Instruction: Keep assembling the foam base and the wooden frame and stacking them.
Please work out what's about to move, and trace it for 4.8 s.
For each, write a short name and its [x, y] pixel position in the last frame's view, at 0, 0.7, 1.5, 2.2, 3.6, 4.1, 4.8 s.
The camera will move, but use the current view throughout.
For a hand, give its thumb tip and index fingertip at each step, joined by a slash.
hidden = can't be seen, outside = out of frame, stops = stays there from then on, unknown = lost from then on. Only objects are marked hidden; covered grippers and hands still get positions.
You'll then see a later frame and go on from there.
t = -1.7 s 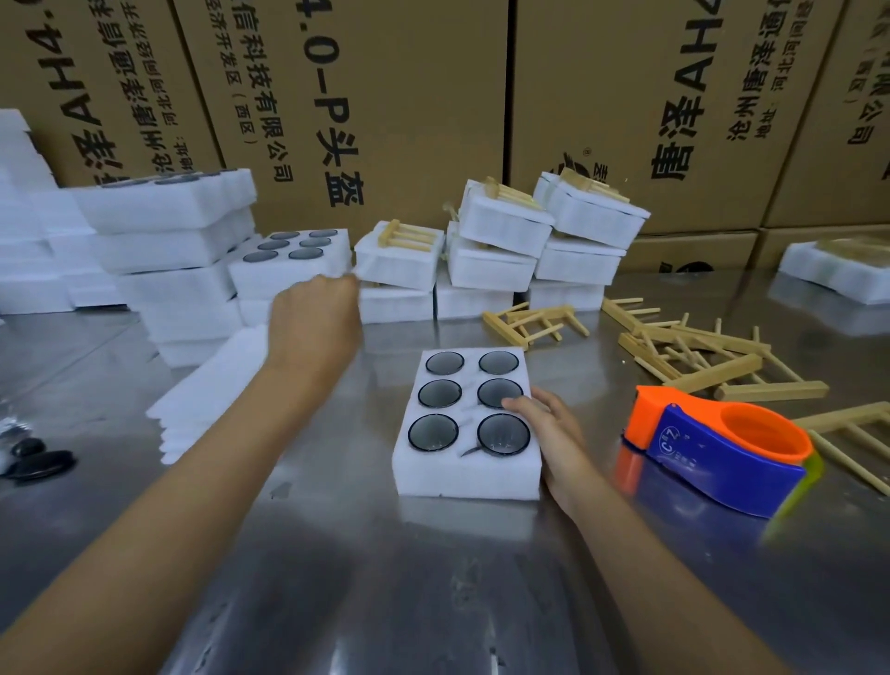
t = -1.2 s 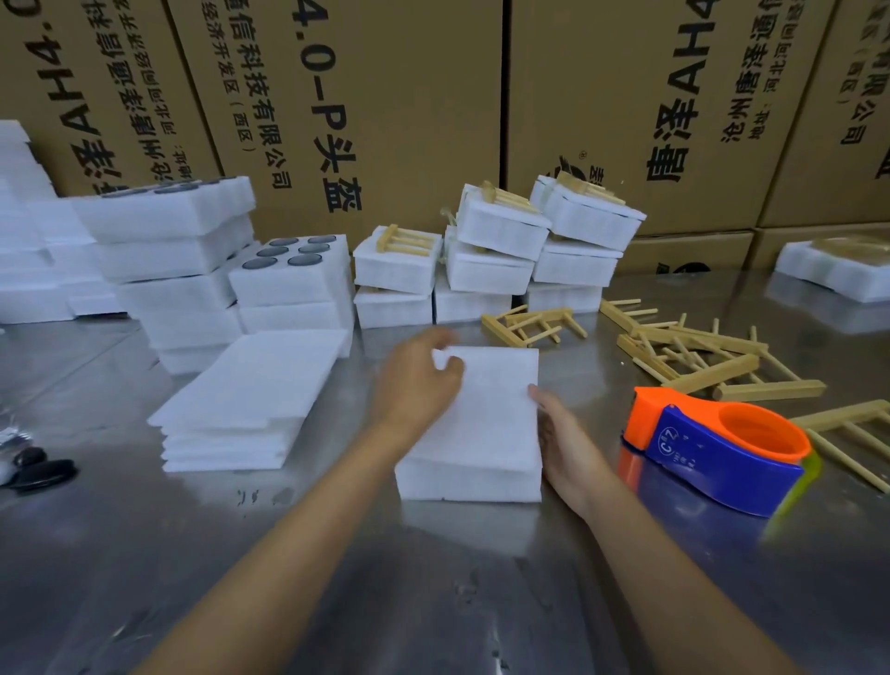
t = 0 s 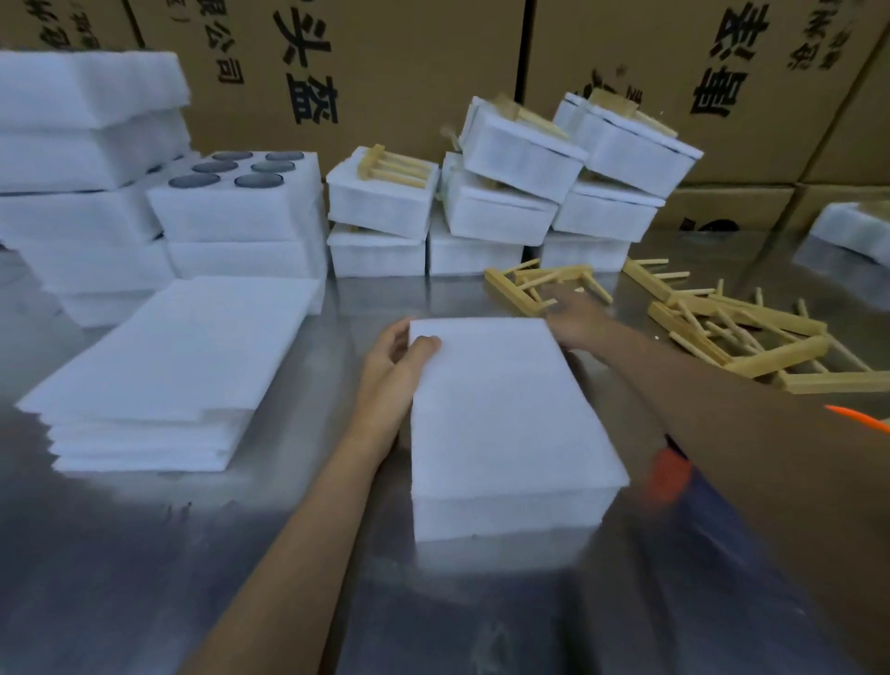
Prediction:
thin white foam sheet: [503, 401] [519, 412] [561, 501] stops
wooden frame with three pegs: [528, 288] [572, 234] [506, 402] [510, 447] [551, 470] stops
orange and blue tape dispenser: [779, 466] [779, 466] [779, 466] [779, 466] [801, 457] [720, 443] [715, 348]
left hand: [431, 340]/[427, 325] [444, 354]/[444, 338] [434, 353]/[432, 352] [437, 413]/[448, 376] [449, 411]/[452, 374] [450, 407]/[469, 389] [676, 372]/[672, 332]
right hand: [544, 315]/[544, 295] [568, 261]/[579, 267] [557, 377]/[562, 391] [551, 432]/[550, 446] [704, 419]/[690, 419] [759, 410]/[769, 428] [859, 283]/[834, 358]

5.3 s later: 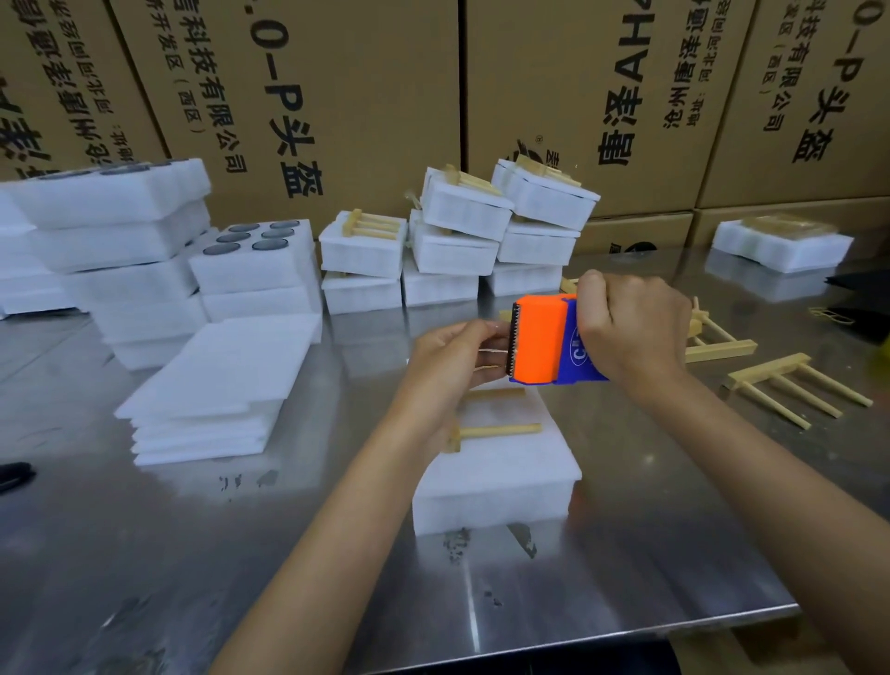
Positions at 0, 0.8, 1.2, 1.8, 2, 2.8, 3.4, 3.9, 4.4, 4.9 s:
orange and blue tape dispenser: [581, 340] [638, 362] [617, 388] [610, 395] [611, 394] [614, 394] [614, 393] [616, 396] [614, 396] [676, 394]
left hand: [488, 329]/[513, 331] [312, 332]/[319, 334] [325, 389]/[322, 396] [404, 427]/[389, 412] [405, 431]/[404, 416] [406, 432]/[375, 377] [374, 410]/[392, 384] [505, 366]/[488, 341] [524, 372]/[495, 346] [521, 372]/[495, 345]
right hand: [594, 281]/[597, 323] [615, 301]/[630, 329] [567, 324]/[597, 351] [560, 334]/[592, 361] [562, 332]/[593, 361] [567, 333]/[596, 360] [570, 331]/[599, 362] [571, 330]/[596, 358] [567, 333]/[593, 360] [625, 327]/[638, 351]

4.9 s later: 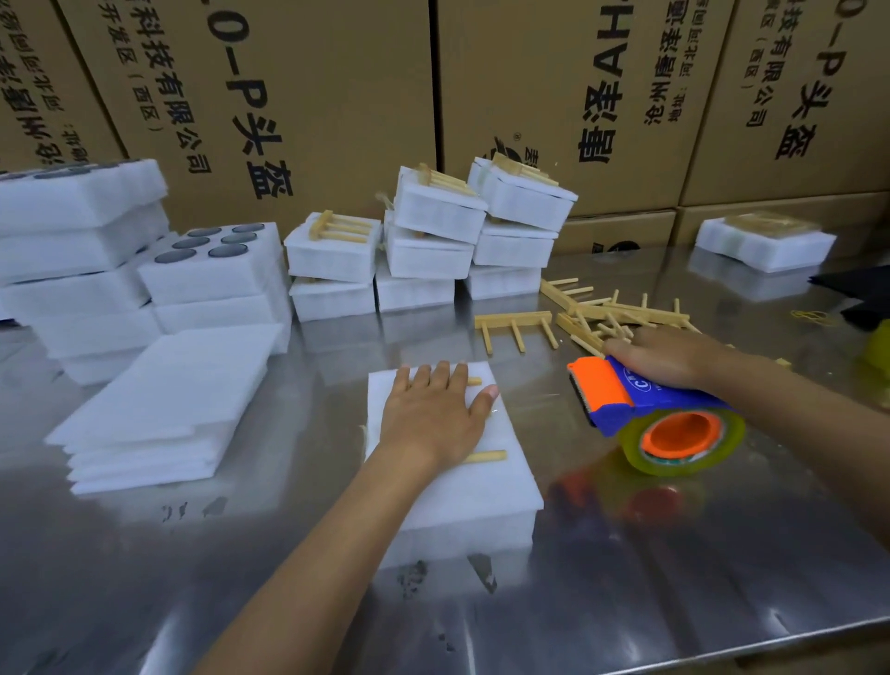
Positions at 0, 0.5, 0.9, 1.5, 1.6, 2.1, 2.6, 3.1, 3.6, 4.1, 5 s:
orange and blue tape dispenser: [651, 406] [650, 408] [636, 415] [627, 419] [627, 421] [615, 427] [611, 428] [610, 427] [632, 404] [635, 420] [647, 427]
left hand: [486, 388]/[463, 357] [485, 386]/[466, 352] [537, 374]/[537, 384] [554, 391]/[546, 410] [554, 392]/[547, 413] [546, 407]/[539, 424] [539, 423]/[531, 437] [563, 424]/[551, 428] [549, 381]/[557, 407] [551, 384]/[568, 407] [522, 376]/[533, 405]
right hand: [597, 336]/[613, 361] [598, 342]/[634, 372] [586, 351]/[624, 370] [573, 355]/[617, 371] [570, 357]/[613, 374] [555, 369]/[590, 374] [544, 377]/[576, 378] [556, 383]/[578, 389] [606, 344]/[633, 383] [624, 377]/[641, 379] [561, 395]/[544, 405]

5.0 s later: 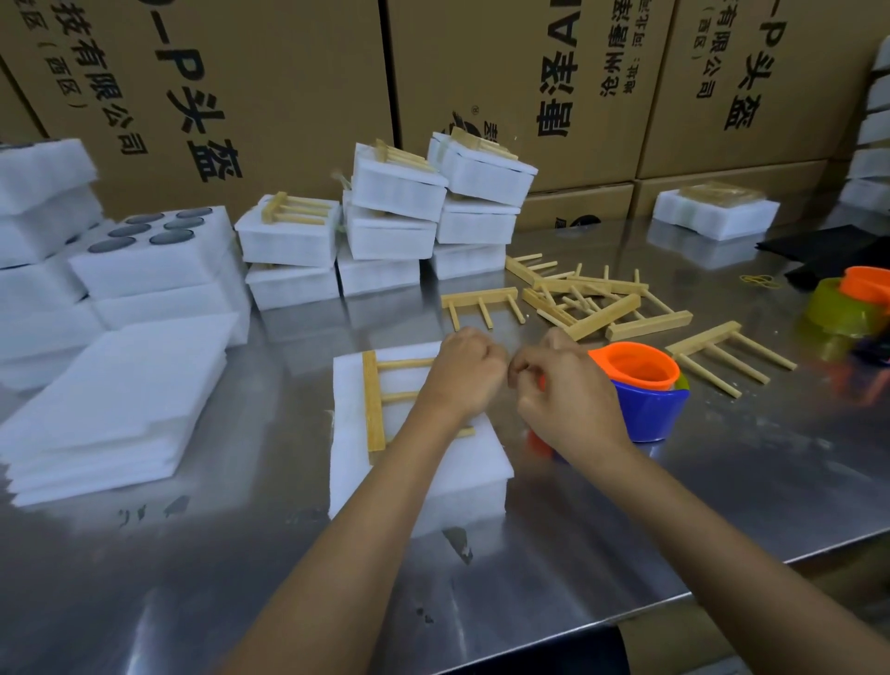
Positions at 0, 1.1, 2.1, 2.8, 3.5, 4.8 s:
white foam base with six cups: [424, 476] [407, 475] [291, 214] [287, 194] [279, 191] [279, 191]
thin white foam sheet: [414, 423] [401, 417] [283, 175] [285, 169] stops
wooden frame with three pegs: [400, 398] [392, 396] [280, 160] stops
white foam base with six cups: [153, 246] [153, 246] [153, 246] [153, 246] [144, 240] [359, 396]
left hand: [489, 351]/[500, 379] [343, 395]/[364, 406] [254, 196]/[247, 200] [271, 205]/[235, 187] [210, 237]/[194, 232] [440, 383]/[433, 357]
right hand: [527, 367]/[511, 377] [447, 385]/[438, 390] [365, 327]/[356, 342] [364, 329]/[359, 347] [363, 330]/[355, 349] [428, 347]/[421, 363]

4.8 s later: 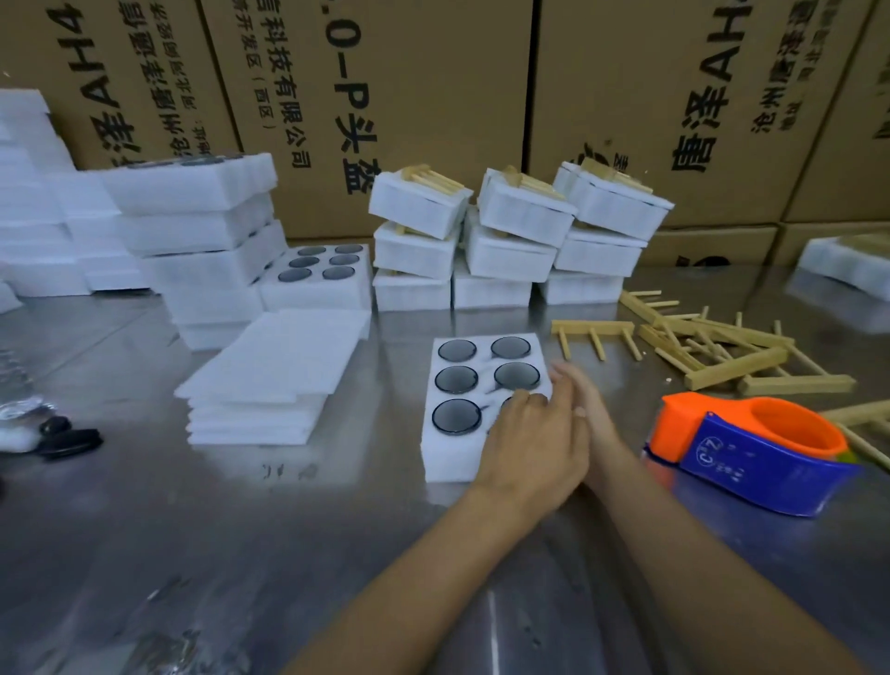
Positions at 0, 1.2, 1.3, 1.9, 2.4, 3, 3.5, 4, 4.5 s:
white foam base with six cups: [483, 404] [506, 451] stops
thin white foam sheet: [278, 353] [498, 381] [497, 383] [500, 388] [499, 388] [506, 409] stops
wooden frame with three pegs: [595, 335] [595, 335] [595, 335] [590, 333] [577, 335] [485, 374] [491, 391] [504, 396] [506, 396]
left hand: [565, 406]/[557, 379] [561, 429]/[545, 393] [565, 424]/[542, 394] [526, 364]/[504, 338] [512, 364]/[492, 341] [427, 339]/[470, 356] [456, 363]/[457, 349] [468, 358]/[447, 358] [444, 349]/[451, 357]
right hand: [548, 369]/[541, 383] [549, 369]/[535, 368] [545, 369]/[537, 366] [581, 327]/[583, 337] [583, 341]/[588, 349] [520, 345]/[511, 351] [532, 376]/[540, 351] [546, 398]/[529, 388] [753, 396]/[768, 430]

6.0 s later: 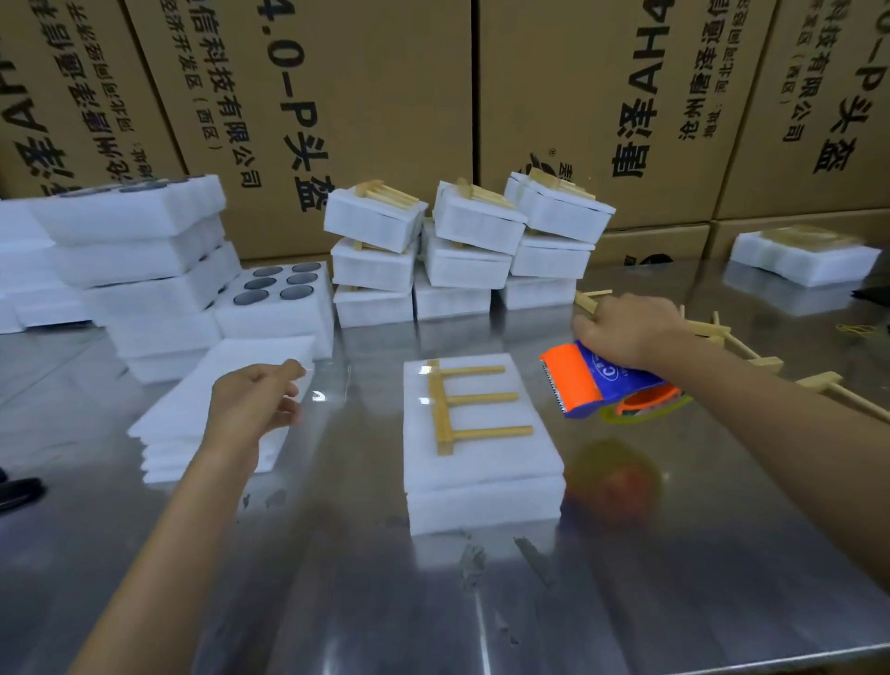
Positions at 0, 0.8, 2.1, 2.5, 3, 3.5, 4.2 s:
orange and blue tape dispenser: [616, 379] [608, 400] [630, 389] [711, 401] [685, 408] [682, 411] [707, 438]
left hand: [300, 370]/[300, 383] [407, 439]/[408, 400] [489, 376]/[475, 356] [489, 377]/[472, 356] [591, 385]/[590, 394] [609, 386]/[612, 394] [597, 365]/[620, 374]
right hand: [576, 310]/[605, 334] [568, 334]/[596, 354] [584, 322]/[601, 345] [657, 335]/[673, 348] [640, 342]/[670, 361] [641, 342]/[670, 367] [702, 378]/[725, 419]

